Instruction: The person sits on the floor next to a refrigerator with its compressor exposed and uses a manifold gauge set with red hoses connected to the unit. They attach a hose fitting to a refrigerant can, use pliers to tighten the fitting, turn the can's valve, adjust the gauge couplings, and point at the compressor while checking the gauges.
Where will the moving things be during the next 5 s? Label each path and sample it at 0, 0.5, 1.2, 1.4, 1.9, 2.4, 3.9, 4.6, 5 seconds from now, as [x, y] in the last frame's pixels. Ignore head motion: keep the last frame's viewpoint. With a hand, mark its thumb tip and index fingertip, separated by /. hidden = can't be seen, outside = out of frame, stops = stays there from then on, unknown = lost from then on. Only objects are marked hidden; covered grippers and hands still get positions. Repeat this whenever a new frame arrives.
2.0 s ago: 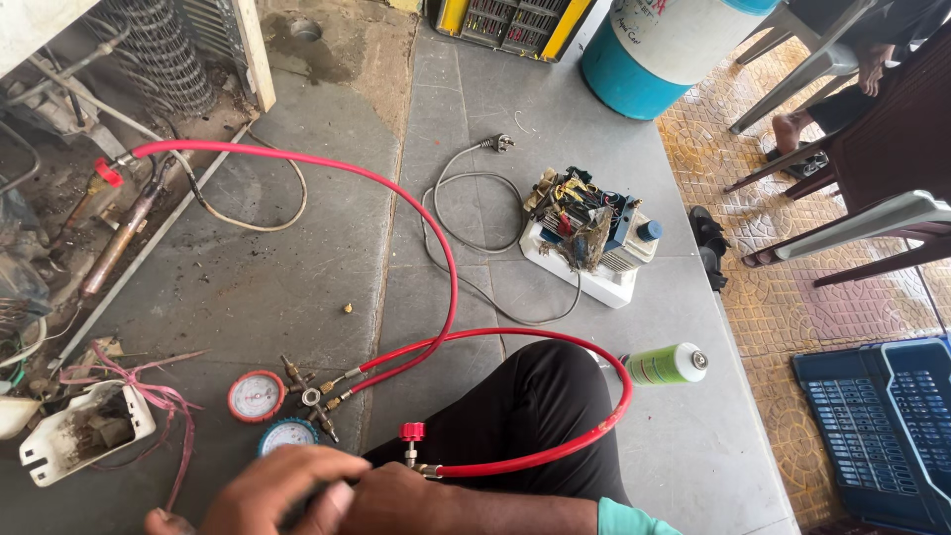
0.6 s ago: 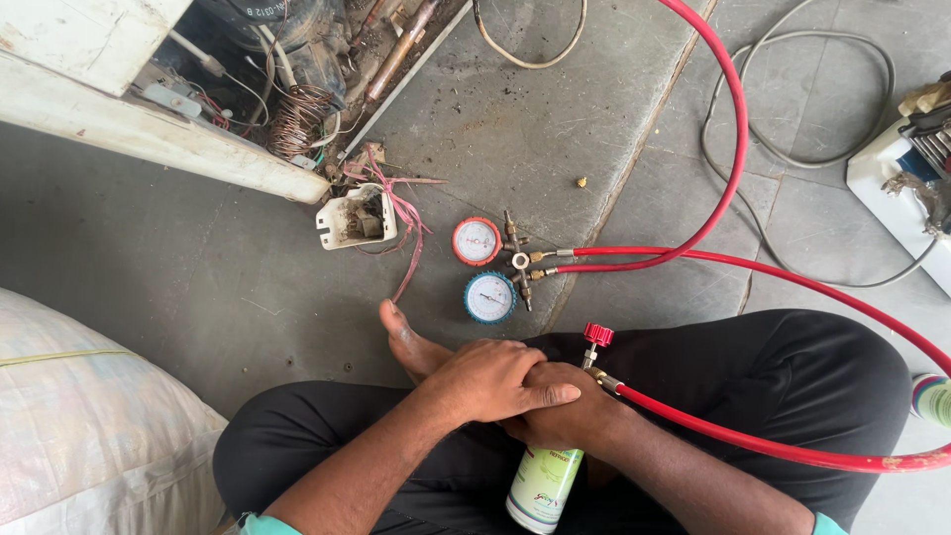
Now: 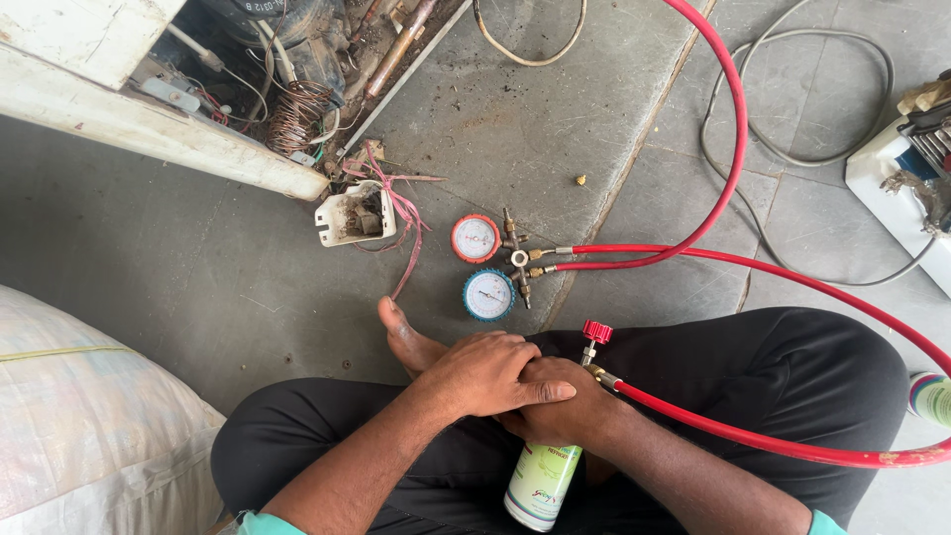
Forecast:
green and white refrigerant can with red valve: [544, 470] [546, 470] [550, 459] [567, 455] stops
manifold gauge set with red hoses: [498, 263] [498, 263] [498, 263] [498, 263] [498, 263] [498, 263] [505, 273] [504, 260] [464, 292]
red-handled pliers: hidden hidden hidden hidden hidden outside [557, 474] [562, 421] [551, 435]
left hand: [565, 399]/[528, 367] [567, 407]/[533, 360] [522, 339]/[510, 323] [501, 350]/[514, 335] [493, 368]/[494, 335] [475, 360]/[464, 334] [499, 299]/[475, 282] [498, 283]/[474, 258] [453, 323]/[445, 289]
right hand: [505, 419]/[511, 408] [505, 422]/[509, 406] [495, 378]/[495, 325] [531, 376]/[534, 315] [634, 350]/[630, 268] [576, 425]/[574, 362] outside [570, 498]/[533, 430] [569, 510]/[529, 460]

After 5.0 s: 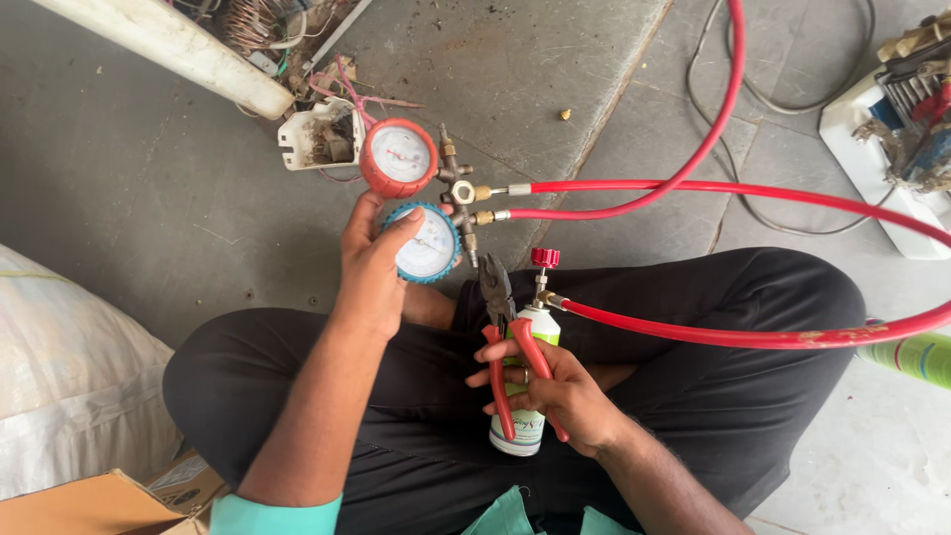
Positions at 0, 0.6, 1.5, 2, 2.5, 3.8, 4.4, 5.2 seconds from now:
red-handled pliers: [508, 333] [495, 337] [497, 335] [498, 336] [499, 338] [496, 342] stops
left hand: [418, 216]/[410, 185] [413, 205]/[408, 180] [430, 214]/[397, 188] [431, 211]/[407, 186] [428, 212]/[400, 186] [430, 217]/[408, 187] [431, 216]/[407, 185] [435, 224]/[414, 192]
right hand: [522, 394]/[486, 353] [513, 406]/[476, 361] [511, 410]/[496, 363] [512, 412]/[466, 336] [504, 411]/[468, 334] [499, 416]/[469, 335] [499, 418]/[470, 335] [487, 417]/[476, 334]

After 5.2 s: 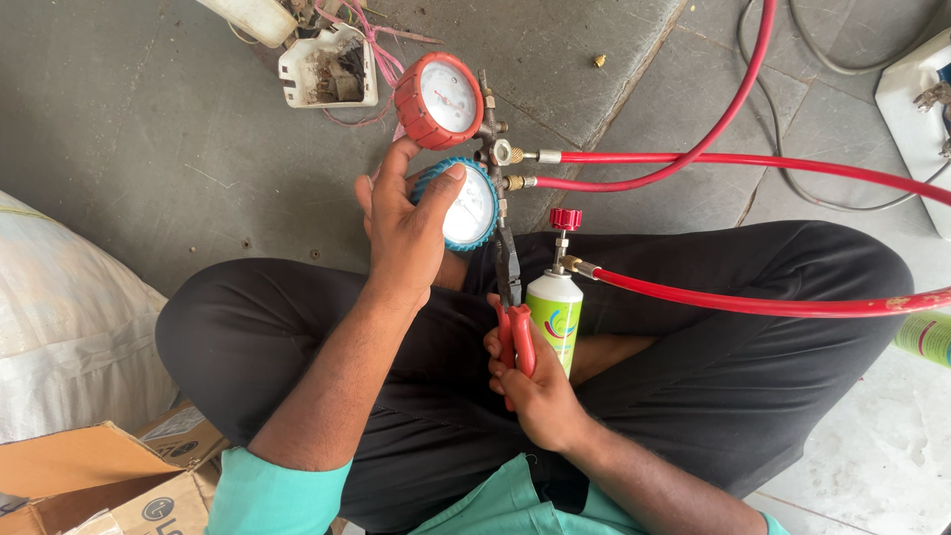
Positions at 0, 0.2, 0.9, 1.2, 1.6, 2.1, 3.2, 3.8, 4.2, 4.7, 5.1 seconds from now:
manifold gauge set with red hoses: [464, 153] [463, 153] [465, 154] [466, 150] [475, 147] [501, 134] stops
red-handled pliers: [513, 312] [511, 313] [512, 316] [517, 315] [512, 309] [506, 313] [452, 413] [421, 422] [438, 385] [450, 364] [454, 376]
left hand: [462, 177]/[438, 139] [463, 178]/[441, 141] [460, 178]/[439, 142] [459, 173]/[435, 136] [464, 173]/[443, 143] [486, 147]/[485, 131] [482, 201]/[490, 190] [497, 312]/[473, 315] [509, 283]/[495, 284] [517, 277]/[506, 278] [515, 269]/[510, 271]
right hand: [503, 384]/[494, 299] [497, 387]/[495, 298] [513, 397]/[482, 308] [535, 404]/[479, 310] [523, 395]/[476, 298] [507, 379]/[483, 296] [501, 451]/[437, 385] [436, 418]/[398, 399] [450, 368]/[432, 353] [460, 348]/[444, 333] [484, 368]/[454, 347]

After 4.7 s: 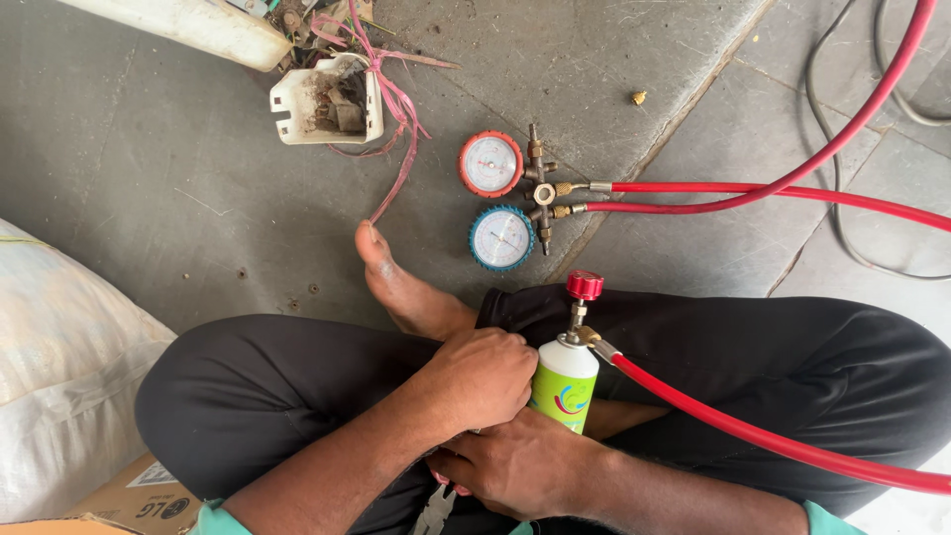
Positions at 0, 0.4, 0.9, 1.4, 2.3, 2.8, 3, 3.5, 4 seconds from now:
green and white refrigerant can with red valve: [562, 392] [562, 392] [562, 392] [562, 392] [548, 395] [546, 403] [547, 409] [549, 413] [550, 419]
red-handled pliers: [444, 490] [449, 491] [447, 494] [444, 510] outside stops
left hand: [522, 380]/[511, 376] [520, 370]/[514, 367] [514, 373]/[505, 368] [519, 378]/[504, 370] [522, 335]/[560, 316] [572, 393]/[571, 318] [579, 401]/[583, 333] [583, 394]/[567, 337] [583, 392]/[561, 341]
right hand: [455, 486]/[439, 467] [481, 495]/[450, 469] [474, 497]/[441, 469] [480, 509]/[436, 478] [519, 360]/[528, 316] [522, 373]/[517, 349] [521, 393]/[516, 361] [522, 385]/[518, 359] [521, 385]/[521, 360]

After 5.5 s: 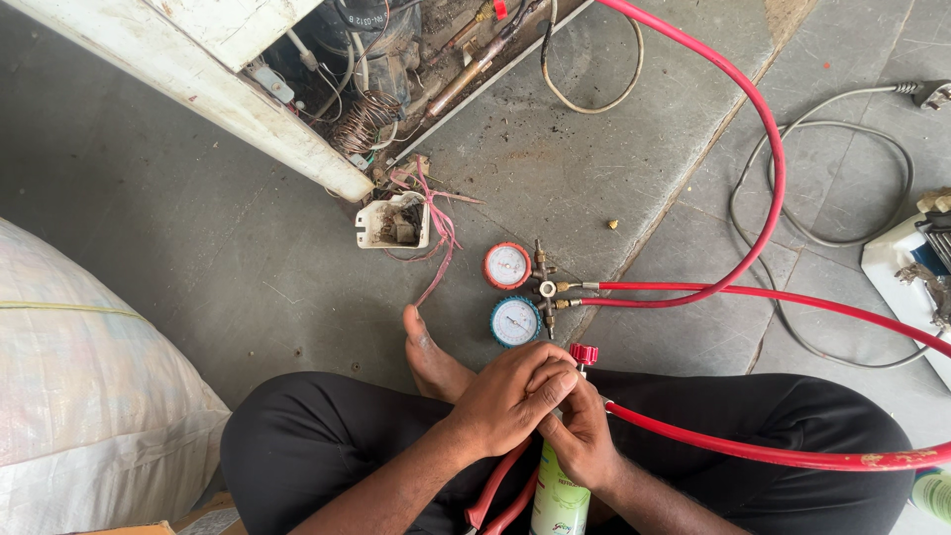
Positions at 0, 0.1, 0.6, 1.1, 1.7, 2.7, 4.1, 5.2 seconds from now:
left hand: [574, 378]/[570, 371] [575, 380]/[568, 371] [586, 425]/[575, 366] [512, 477]/[506, 409] [521, 513]/[503, 424] [519, 514]/[505, 422] [554, 380]/[551, 335] [597, 358]/[601, 351]
right hand: [535, 411]/[534, 396] [535, 412]/[533, 397] [537, 417]/[533, 394] [513, 481]/[499, 449] [510, 483]/[507, 456] [508, 486]/[508, 458] [504, 484]/[487, 461] [506, 486]/[489, 457]

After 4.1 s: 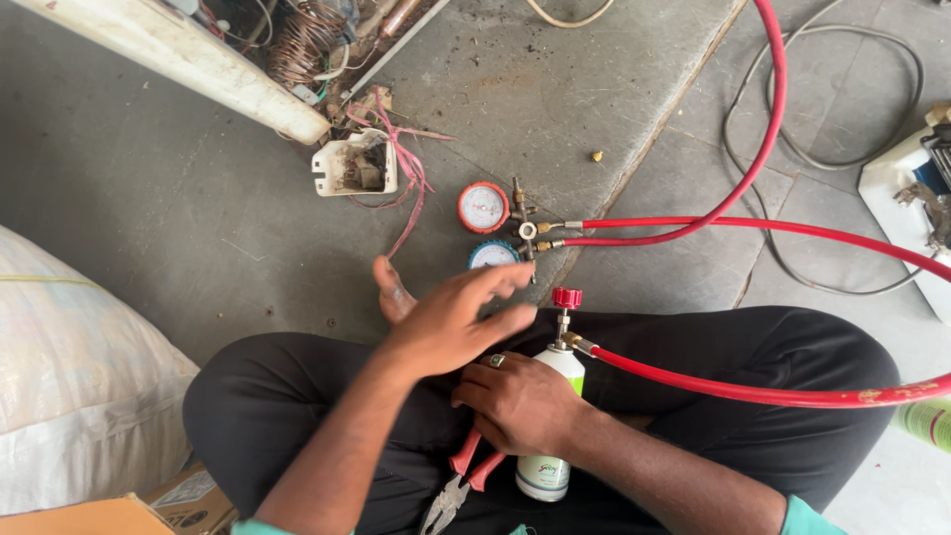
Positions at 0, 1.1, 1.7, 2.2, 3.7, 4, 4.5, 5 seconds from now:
green and white refrigerant can with red valve: [550, 424] [548, 426] [547, 436] outside hidden hidden hidden hidden
left hand: [526, 318]/[523, 272] [573, 293]/[578, 286] [568, 301]/[568, 302] [607, 396]/[614, 383] [406, 518]/[442, 455] [389, 498]/[427, 436] [407, 464]/[432, 413] [442, 444]/[453, 399]
right hand: [481, 423]/[463, 402] [484, 424]/[467, 397] [488, 448]/[464, 426] outside/[628, 505] outside/[772, 517] outside/[755, 525] [850, 529]/[863, 524] outside/[838, 525]

